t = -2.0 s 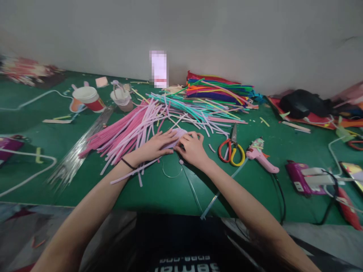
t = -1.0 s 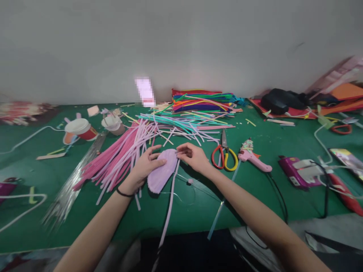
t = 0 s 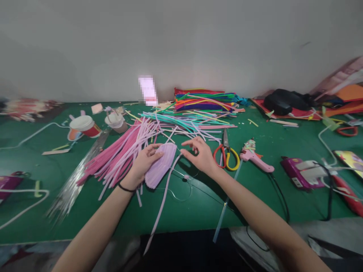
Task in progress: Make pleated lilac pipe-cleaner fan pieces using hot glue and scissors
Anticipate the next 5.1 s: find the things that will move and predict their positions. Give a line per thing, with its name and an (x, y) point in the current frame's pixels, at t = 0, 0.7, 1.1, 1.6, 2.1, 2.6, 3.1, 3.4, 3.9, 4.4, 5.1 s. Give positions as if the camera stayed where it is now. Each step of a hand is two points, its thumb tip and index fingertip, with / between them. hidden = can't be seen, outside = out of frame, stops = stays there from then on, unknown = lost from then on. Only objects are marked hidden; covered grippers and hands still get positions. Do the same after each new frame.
pleated lilac pipe-cleaner fan piece on wire: (161, 165) (162, 166) (161, 164) (149, 155) (147, 150) (144, 145) (150, 146) (151, 147) (146, 147) (143, 145) (156, 157)
long lilac pipe cleaner: (163, 198) (161, 201) (160, 199) (166, 183) (167, 176) (168, 170) (174, 150) (171, 158) (173, 149) (166, 143) (165, 176)
left hand: (166, 154)/(163, 147) (167, 154)/(164, 147) (165, 152)/(161, 146) (144, 142)/(142, 141) unknown
right hand: (183, 152)/(183, 146) (177, 162)/(173, 162) (185, 150)/(179, 146) (178, 159)/(182, 167) (167, 179)/(166, 178) (162, 179)/(164, 181) (186, 153)/(183, 150) (180, 160)/(176, 156) (188, 151)/(190, 136) (182, 156)/(179, 156) (180, 153)/(176, 155)

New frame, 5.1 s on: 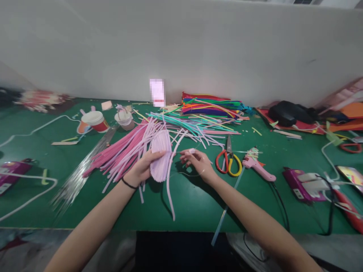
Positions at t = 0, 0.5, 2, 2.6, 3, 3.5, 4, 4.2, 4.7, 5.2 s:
pleated lilac pipe-cleaner fan piece on wire: (161, 156) (168, 163) (165, 162) (165, 170) stops
long lilac pipe cleaner: (168, 175) (172, 184) (169, 182) (158, 195) (158, 198) (159, 201) (160, 202) (160, 203) stops
left hand: (167, 153)/(169, 149) (176, 161)/(176, 158) (174, 163)/(174, 159) (175, 157)/(175, 152) (175, 159)/(176, 153) (180, 175)/(180, 151) (181, 175)/(181, 152) (179, 175)/(180, 163) (173, 181)/(181, 173) (175, 180)/(179, 174)
right hand: (184, 154)/(180, 156) (180, 162)/(180, 163) (187, 153)/(183, 156) (184, 156)/(184, 159) (183, 157)/(184, 161) (185, 157)/(183, 156) (189, 161)/(189, 161) (188, 160)/(187, 160) (186, 158)/(184, 159) (182, 156)/(182, 156)

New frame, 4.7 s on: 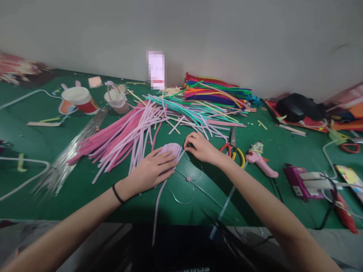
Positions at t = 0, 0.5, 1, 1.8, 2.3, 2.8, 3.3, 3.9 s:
pleated lilac pipe-cleaner fan piece on wire: (167, 162) (167, 162) (167, 162) (167, 162) (167, 162) (164, 158) (172, 104) (185, 113)
long lilac pipe cleaner: (159, 195) (159, 196) (159, 195) (159, 196) (160, 196) (173, 187) (183, 134) (196, 134)
left hand: (172, 173)/(181, 165) (174, 173)/(178, 166) (176, 175)/(182, 155) (179, 175)/(181, 154) (176, 171)/(180, 147) (179, 144)/(176, 135) (205, 78)/(199, 84) (213, 86)/(211, 82)
right hand: (186, 149)/(185, 150) (182, 146)/(182, 147) (181, 146)/(181, 147) (185, 145)/(181, 145) (184, 146)/(183, 147) (181, 135)/(183, 132) (214, 71)/(209, 71) (219, 82)/(206, 104)

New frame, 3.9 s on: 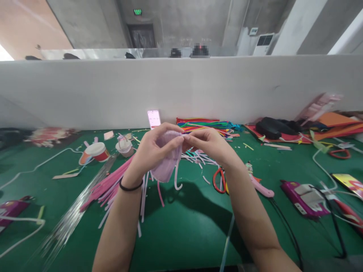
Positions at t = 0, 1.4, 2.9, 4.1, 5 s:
pleated lilac pipe-cleaner fan piece on wire: (166, 156) (174, 164) (172, 164) (170, 163) (169, 156)
long lilac pipe cleaner: (177, 168) (187, 170) (186, 171) (184, 169) (178, 171)
left hand: (181, 138)/(182, 135) (182, 141)/(181, 142) (183, 141)/(182, 145) (176, 138)/(178, 141) (180, 138)/(177, 140)
right hand: (183, 137)/(182, 147) (182, 138)/(182, 140) (183, 137)/(181, 138) (182, 139)/(176, 141) (188, 138)/(185, 145)

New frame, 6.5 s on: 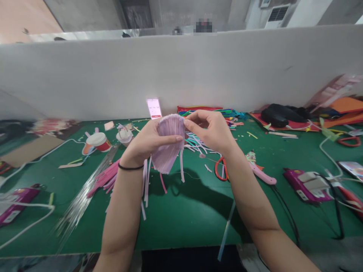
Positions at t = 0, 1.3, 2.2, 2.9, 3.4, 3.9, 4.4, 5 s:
pleated lilac pipe-cleaner fan piece on wire: (168, 144) (157, 132) (160, 136) (164, 142) (166, 145) (170, 146) (153, 131) (138, 123)
long lilac pipe cleaner: (181, 157) (171, 150) (174, 151) (177, 156) (179, 160) (184, 166) (179, 144) (162, 126)
left hand: (184, 138)/(184, 127) (168, 123)/(164, 122) (173, 127)/(171, 123) (177, 123)/(179, 126) (178, 124)/(182, 125) (186, 136)/(186, 124) (162, 117)/(158, 115) (137, 107)/(133, 108)
right hand: (184, 122)/(183, 126) (169, 126)/(167, 126) (184, 119)/(181, 119) (184, 121)/(183, 122) (184, 123)/(183, 125) (186, 124)/(185, 127) (191, 115)/(187, 114) (169, 130)/(169, 132)

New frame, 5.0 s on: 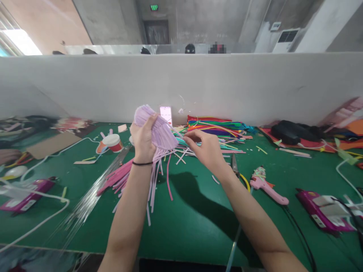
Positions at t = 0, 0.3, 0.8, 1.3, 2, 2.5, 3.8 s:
pleated lilac pipe-cleaner fan piece on wire: (155, 128) (155, 128) (158, 121) (161, 120) (159, 119) (160, 118) (166, 161)
long lilac pipe cleaner: (178, 134) (174, 135) (178, 125) (180, 124) (181, 123) (181, 124) (195, 129)
left hand: (157, 115)/(153, 115) (155, 113)/(151, 115) (158, 110)/(157, 110) (169, 116)/(169, 111) (176, 117)/(169, 113) (181, 119)/(175, 116) (182, 152)/(182, 149)
right hand: (184, 138)/(182, 139) (179, 143)/(177, 143) (182, 138)/(186, 140) (185, 135)/(190, 138) (187, 133)/(190, 134) (187, 134)/(190, 137) (257, 118)/(257, 108)

